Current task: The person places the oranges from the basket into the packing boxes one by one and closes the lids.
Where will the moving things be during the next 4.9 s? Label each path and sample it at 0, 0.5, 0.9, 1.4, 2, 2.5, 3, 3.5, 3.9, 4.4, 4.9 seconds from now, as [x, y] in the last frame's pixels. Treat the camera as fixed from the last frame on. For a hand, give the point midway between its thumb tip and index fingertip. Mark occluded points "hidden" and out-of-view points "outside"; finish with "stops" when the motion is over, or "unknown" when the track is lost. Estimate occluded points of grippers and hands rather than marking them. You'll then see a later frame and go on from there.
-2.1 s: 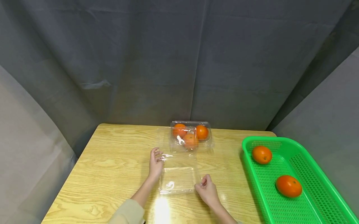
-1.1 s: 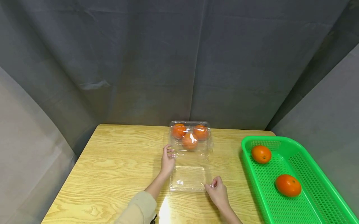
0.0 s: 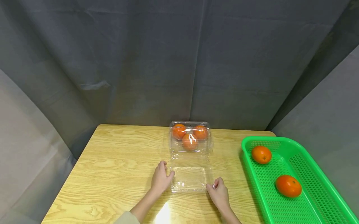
right hand: [215, 183] [216, 183] [217, 183] [216, 178] [226, 169] [255, 154] [274, 152] [281, 159] [280, 167] [280, 173] [280, 178]

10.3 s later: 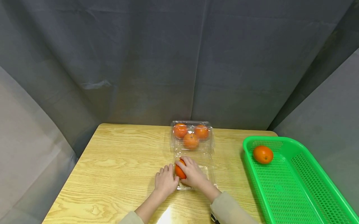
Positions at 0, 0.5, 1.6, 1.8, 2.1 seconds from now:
right hand: [183, 169] [183, 169] [193, 159] [201, 149] unknown

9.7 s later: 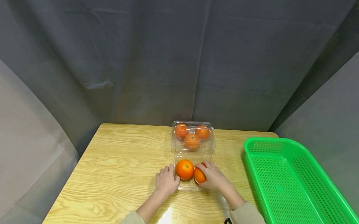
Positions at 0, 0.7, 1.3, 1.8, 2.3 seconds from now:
right hand: [202, 173] [202, 173] [201, 172] [211, 141] unknown

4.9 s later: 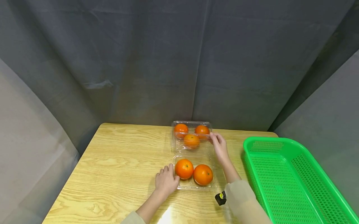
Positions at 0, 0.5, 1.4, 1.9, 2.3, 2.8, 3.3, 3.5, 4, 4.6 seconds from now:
left hand: [180, 171] [180, 169] [181, 145] [184, 151] [185, 157] [186, 165] [188, 173] [188, 174] [184, 174] [179, 173]
right hand: [215, 134] [217, 142] [217, 152] [217, 157] [216, 162] [215, 170] [213, 176] [213, 178] [216, 178] [221, 177]

